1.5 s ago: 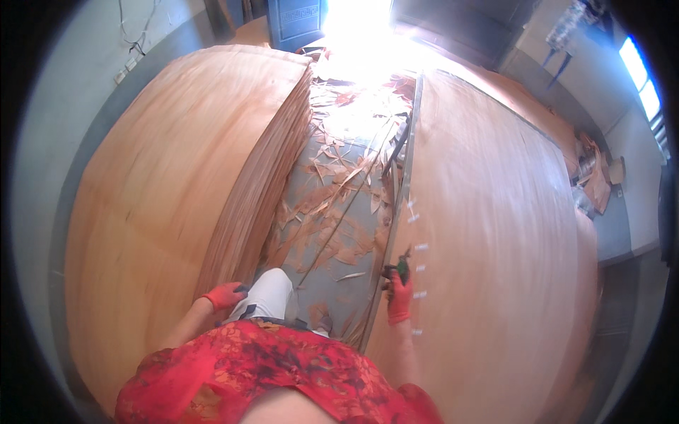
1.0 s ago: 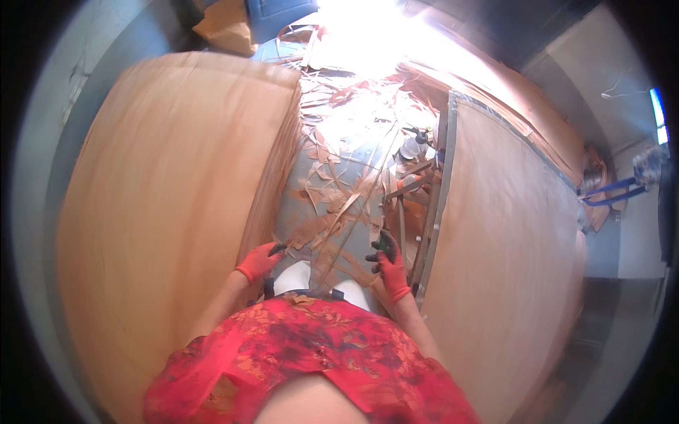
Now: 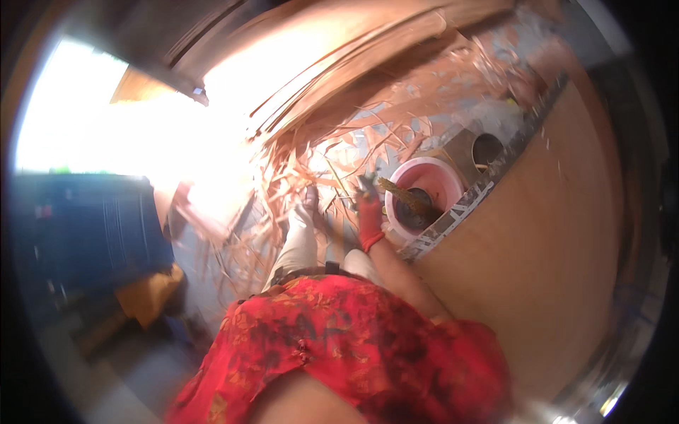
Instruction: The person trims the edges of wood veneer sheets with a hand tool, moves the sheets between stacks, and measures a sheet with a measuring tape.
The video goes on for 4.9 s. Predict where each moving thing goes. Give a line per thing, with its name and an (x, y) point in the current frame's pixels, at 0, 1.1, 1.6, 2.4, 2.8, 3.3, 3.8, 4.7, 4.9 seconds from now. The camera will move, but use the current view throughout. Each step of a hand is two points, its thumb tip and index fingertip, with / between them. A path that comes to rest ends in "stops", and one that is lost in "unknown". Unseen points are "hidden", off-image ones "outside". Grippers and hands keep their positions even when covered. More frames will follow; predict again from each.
long thin bamboo stick: hidden hidden hidden (384, 232) (381, 286) (392, 330) (379, 329) (542, 332) (538, 334)
left hand: (246, 299)/(247, 301) (433, 38)/(435, 42) (503, 242)/(514, 257) (496, 236)/(502, 255) (499, 225)/(505, 247) (487, 239)/(499, 255) (481, 244)/(495, 258) (559, 103)/(565, 100) (559, 99)/(565, 96)
right hand: (358, 194)/(362, 181) (444, 144)/(452, 154) (344, 158)/(344, 165) (355, 170)/(355, 176) (325, 197)/(327, 201) (270, 192)/(273, 194) (250, 186)/(249, 186) (430, 254)/(415, 235) (442, 293)/(424, 277)

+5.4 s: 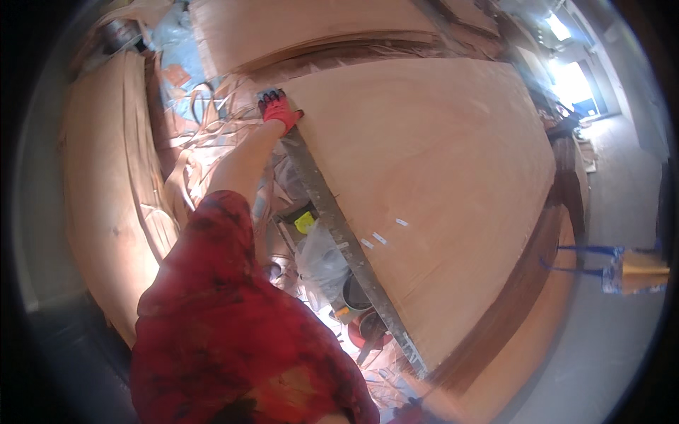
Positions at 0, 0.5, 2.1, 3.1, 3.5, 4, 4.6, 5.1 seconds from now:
long thin bamboo stick: hidden hidden hidden (481, 397) outside outside outside outside
large wood veneer sheet: (435, 164) (449, 170) (492, 266) (510, 362) (529, 388) (516, 396) (524, 403) (522, 393)
left hand: (302, 112)/(279, 90) (318, 112)/(302, 95) (359, 302)/(347, 301) (426, 391)/(429, 382) (440, 400)/(443, 392) (455, 376)/(461, 373) (475, 388)/(477, 382) (465, 395)/(464, 390)
right hand: (429, 397)/(418, 396) (404, 336)/(394, 333) (354, 314)/(347, 306) (500, 384)/(500, 378) outside/(512, 421) outside outside outside

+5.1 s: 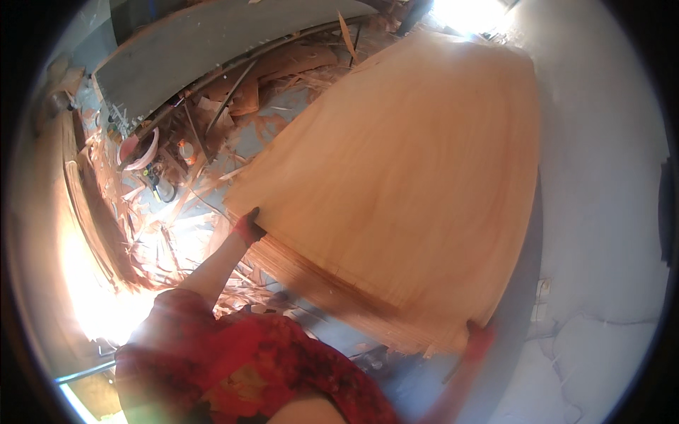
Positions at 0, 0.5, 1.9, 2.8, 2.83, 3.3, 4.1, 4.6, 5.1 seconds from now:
long thin bamboo stick: (454, 369) (437, 369) hidden hidden hidden (428, 358) (411, 367) (413, 368) (479, 342)
large wood veneer sheet: (408, 170) (408, 183) (407, 190) (399, 183) (401, 186) (393, 213) (377, 238) (381, 232) (403, 215)
left hand: (258, 209)/(265, 208) (260, 219)/(265, 217) (269, 211)/(272, 212) (261, 214)/(264, 215) (263, 213)/(266, 215) (253, 209)/(249, 208) (249, 203)/(242, 206) (323, 235)/(311, 212) (317, 235)/(308, 212)
right hand: (472, 323)/(486, 311) (452, 329)/(465, 318) (442, 325)/(455, 316) (441, 321)/(455, 313) (441, 323)/(456, 315) (439, 317)/(454, 309) (434, 323)/(450, 318) (435, 329)/(452, 326) (419, 343)/(412, 345)

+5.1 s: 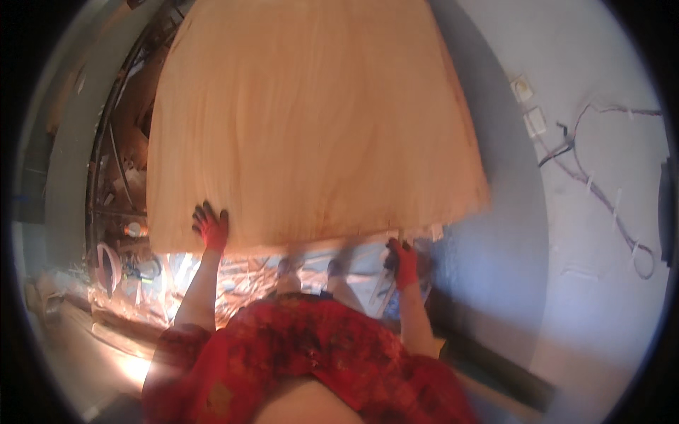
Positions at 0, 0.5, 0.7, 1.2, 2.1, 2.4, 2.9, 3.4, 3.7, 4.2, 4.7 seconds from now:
long thin bamboo stick: (468, 196) (512, 124) (495, 96) (390, 42) (320, 97) stops
clear drinking bottle: hidden hidden hidden hidden (409, 264) (409, 264) (400, 258) (431, 267) (461, 263) (436, 241) (418, 243)
metal bottle lid: hidden hidden hidden hidden (412, 261) (412, 261) (404, 257) (441, 273) (482, 271) (466, 249) (506, 259)
left hand: (225, 213)/(203, 202) (224, 213)/(202, 203) (224, 214)/(201, 204) (231, 211)/(208, 203) (298, 168)/(289, 139) (401, 198)/(419, 175) (403, 212)/(406, 177) (401, 209)/(407, 182) (441, 276)/(460, 236) (434, 259)/(443, 212) (407, 284)/(421, 221)
right hand: (394, 240)/(390, 245) (512, 252)/(510, 258) (507, 235)/(503, 244) (423, 203)/(416, 216) (409, 272)/(411, 268) (404, 271)/(420, 269) (399, 263)/(408, 258) (436, 282)/(444, 266) (477, 284)/(484, 257) (460, 275)/(470, 226) (516, 274)/(505, 251)

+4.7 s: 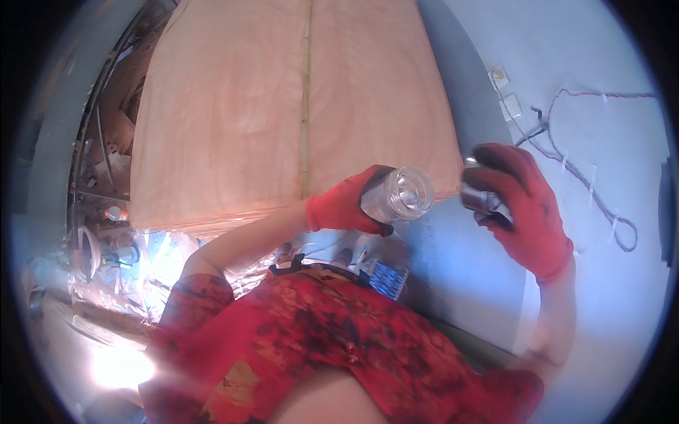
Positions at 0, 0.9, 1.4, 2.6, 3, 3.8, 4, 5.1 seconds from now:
clear drinking bottle: (395, 196) (451, 317) (473, 358) outside outside (407, 398) outside (413, 320)
left hand: (384, 235)/(396, 174) (451, 297)/(481, 244) (502, 306)/(523, 267) outside/(625, 332) (449, 412)/(619, 346) (406, 363)/(609, 225) unknown
right hand: (493, 210)/(477, 173) (470, 256)/(485, 235) (464, 251)/(480, 229) (457, 245)/(473, 221) (457, 247)/(473, 222) (456, 241)/(472, 218) (454, 236)/(470, 214) (457, 236)/(471, 211)

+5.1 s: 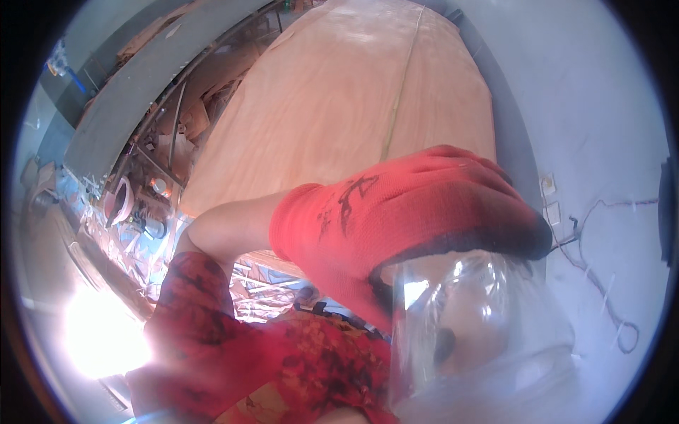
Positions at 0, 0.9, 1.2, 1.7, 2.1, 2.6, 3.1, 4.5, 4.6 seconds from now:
clear drinking bottle: (467, 323) (452, 305) (459, 322) (466, 389) outside outside (425, 397) outside outside
left hand: (434, 328)/(519, 250) (428, 293)/(493, 212) (413, 306)/(514, 220) (468, 343)/(544, 287) outside/(616, 369) (434, 410)/(605, 353) (369, 388)/(560, 290) (437, 414)/(618, 339) (437, 411)/(617, 338)
right hand: (476, 326)/(494, 307) (477, 320)/(498, 300) (478, 323)/(502, 303) (471, 323)/(498, 306) (474, 323)/(500, 307) (473, 323)/(496, 303) (473, 320)/(498, 302) (480, 316)/(510, 286) (480, 317)/(511, 286)

